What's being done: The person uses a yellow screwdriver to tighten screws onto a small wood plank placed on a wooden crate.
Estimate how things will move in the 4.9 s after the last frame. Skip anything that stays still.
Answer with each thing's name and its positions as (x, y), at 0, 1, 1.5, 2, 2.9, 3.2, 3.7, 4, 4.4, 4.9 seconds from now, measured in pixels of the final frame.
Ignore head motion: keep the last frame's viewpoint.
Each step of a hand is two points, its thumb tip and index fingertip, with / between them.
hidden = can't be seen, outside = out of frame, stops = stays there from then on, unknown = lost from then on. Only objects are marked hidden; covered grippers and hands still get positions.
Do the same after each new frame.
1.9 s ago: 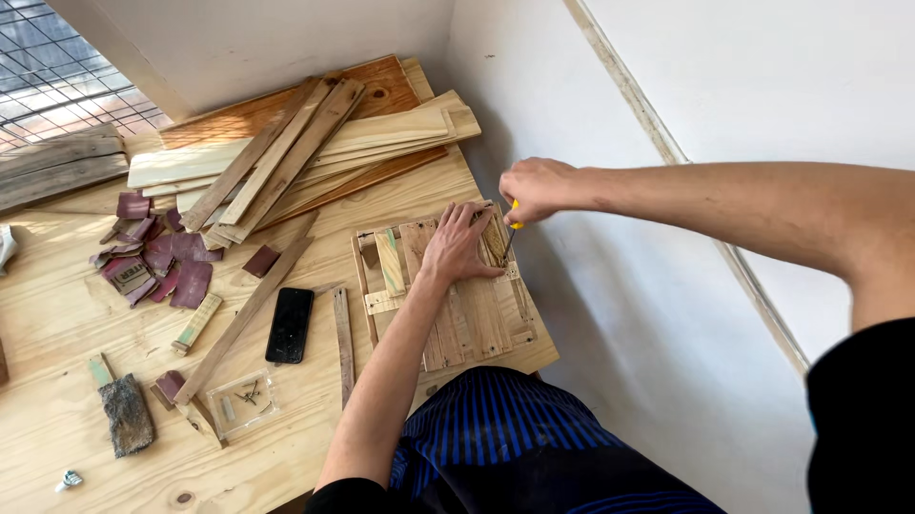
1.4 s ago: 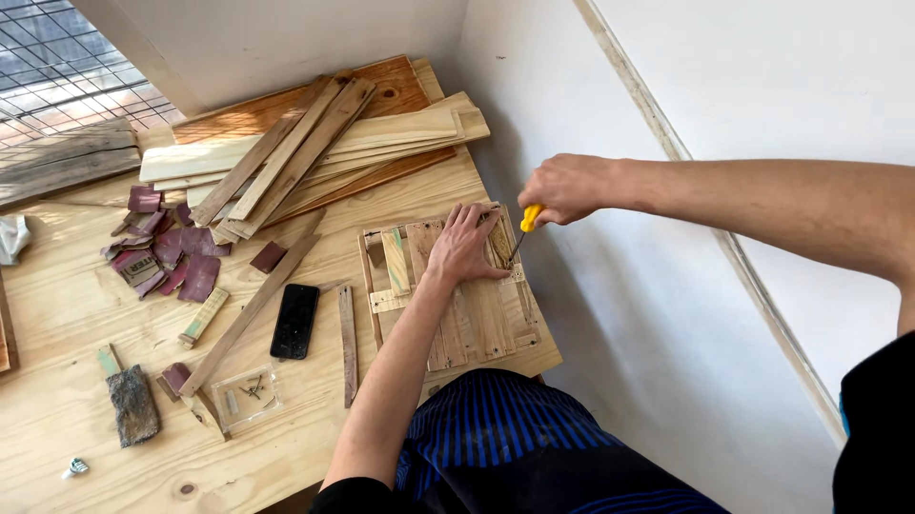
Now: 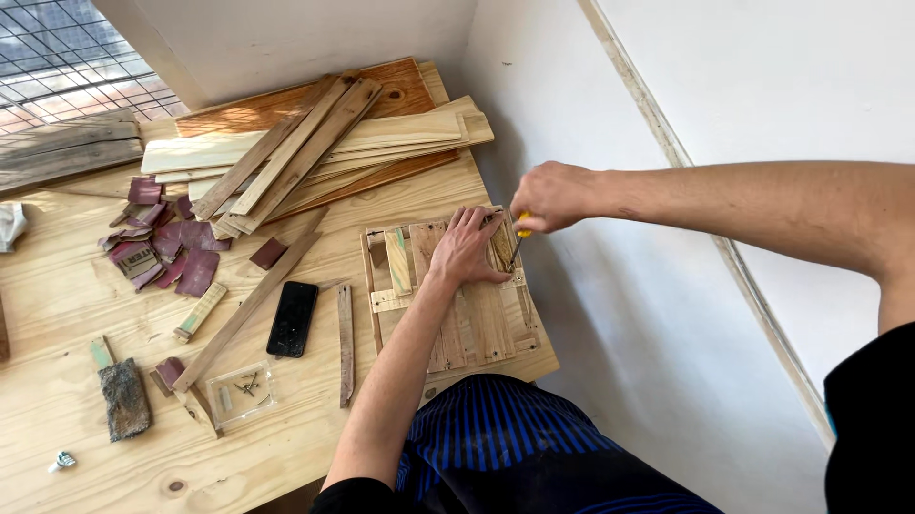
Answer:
yellow-handled screwdriver: (522, 236) (524, 227) (517, 231) (519, 229) (523, 235) (527, 228) (525, 227) (529, 226) (543, 214) (499, 200)
left hand: (511, 282)/(503, 216) (511, 281)/(502, 216) (508, 282)/(503, 218) (511, 282)/(504, 219) (507, 282)/(502, 218) (508, 281)/(503, 216) (509, 280)/(502, 218) (513, 279)/(504, 217) (510, 278)/(500, 224) (414, 365)/(377, 372)
right hand: (518, 224)/(532, 222) (514, 207)/(549, 212) (506, 224)/(525, 213) (510, 230)/(525, 209) (523, 232)/(533, 217) (516, 224)/(538, 218) (518, 224)/(534, 216) (527, 225)/(542, 216) (548, 215)/(559, 216) (489, 209)/(510, 214)

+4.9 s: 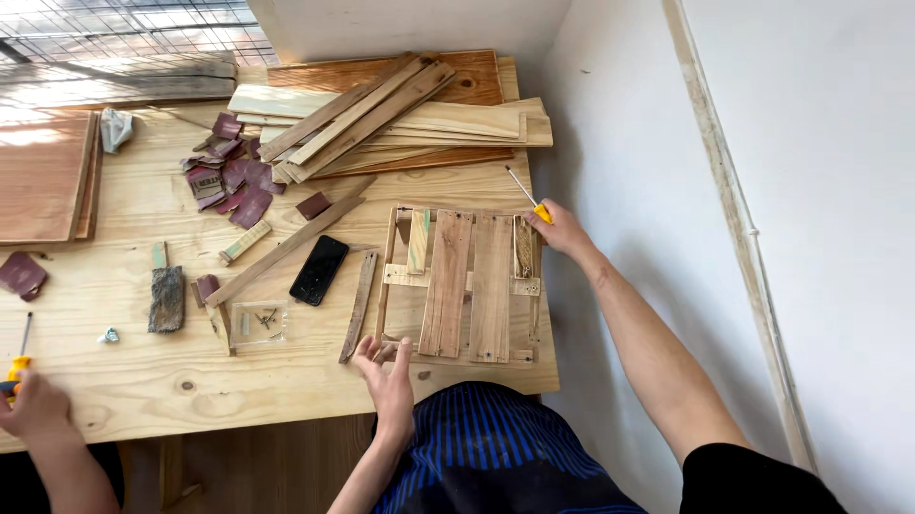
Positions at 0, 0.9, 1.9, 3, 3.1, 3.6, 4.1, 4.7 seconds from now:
yellow-handled screwdriver: (536, 206) (569, 323) (540, 362) (546, 353) (537, 362) (528, 365) stops
left hand: (403, 339)/(371, 337) (396, 266)/(382, 232) (488, 360)/(485, 340) stops
right hand: (524, 212)/(544, 222) (555, 322)/(560, 340) (545, 370)/(555, 371) (549, 365)/(564, 362) (544, 370)/(556, 370) (534, 374)/(547, 376) (535, 367)/(545, 370) (535, 367)/(547, 369)

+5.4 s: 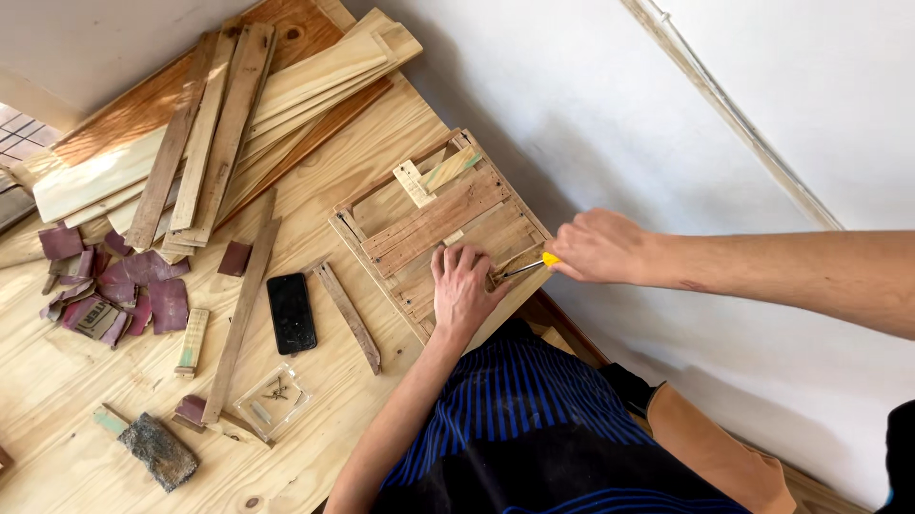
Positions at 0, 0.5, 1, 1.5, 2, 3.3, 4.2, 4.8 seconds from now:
yellow-handled screwdriver: (545, 261) (536, 261) (545, 255) (547, 252) (547, 246) (548, 245) (541, 250) (536, 244)
right hand: (556, 270)/(569, 254) (549, 264)/(562, 250) (547, 266)/(577, 254) (545, 255)/(581, 252) (550, 252)/(574, 244) (559, 258)/(565, 238) (540, 254)/(569, 256) (544, 249)/(554, 232)

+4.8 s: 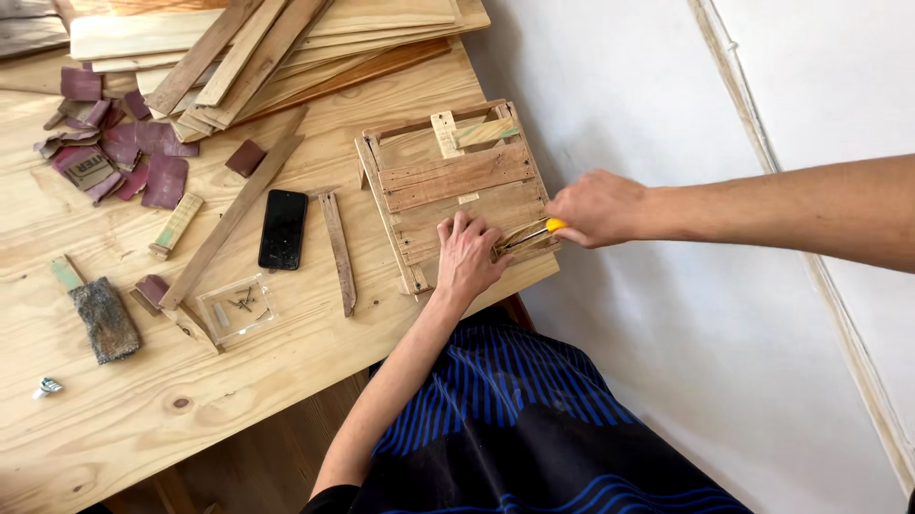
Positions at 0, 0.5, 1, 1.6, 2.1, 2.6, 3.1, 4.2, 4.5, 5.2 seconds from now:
right hand: (556, 233)/(570, 221) (557, 235)/(561, 217) (551, 227)/(573, 246) (551, 235)/(575, 252) (555, 233)/(577, 231) (557, 240)/(577, 234) (556, 239)/(568, 228) (555, 233)/(576, 220) (549, 230)/(580, 239) (553, 228)/(579, 253)

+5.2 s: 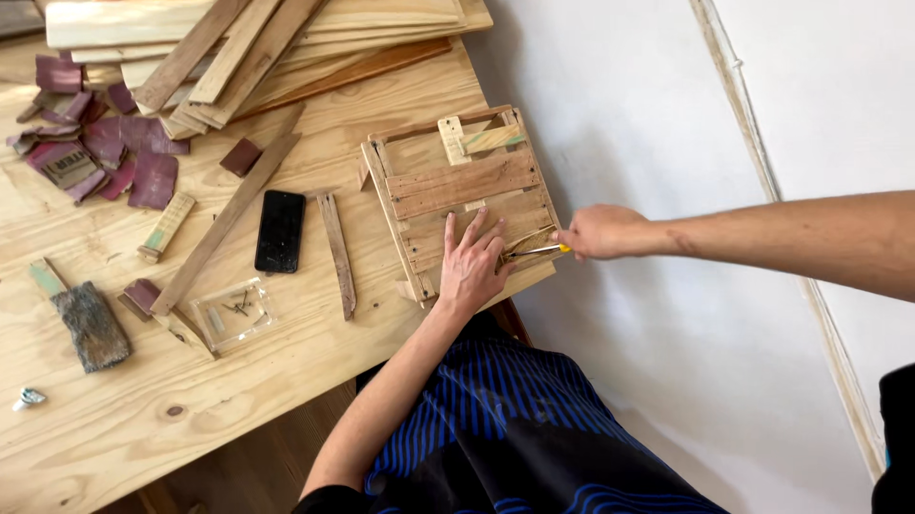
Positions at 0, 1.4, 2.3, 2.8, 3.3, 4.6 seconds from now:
right hand: (559, 240)/(585, 265) (566, 259)/(575, 243) (550, 243)/(585, 260) (554, 246)/(565, 237) (558, 247)/(571, 266) (557, 242)/(572, 229)

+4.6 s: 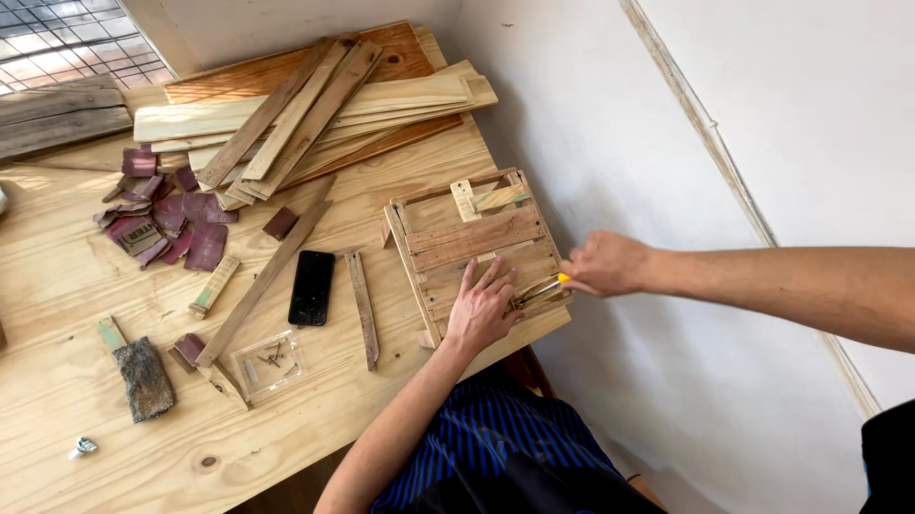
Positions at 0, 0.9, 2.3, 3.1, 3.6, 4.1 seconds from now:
right hand: (568, 288)/(582, 276) (562, 294)/(594, 300) (566, 284)/(582, 299) (560, 296)/(583, 295) (563, 289)/(586, 295) (562, 289)/(596, 292)

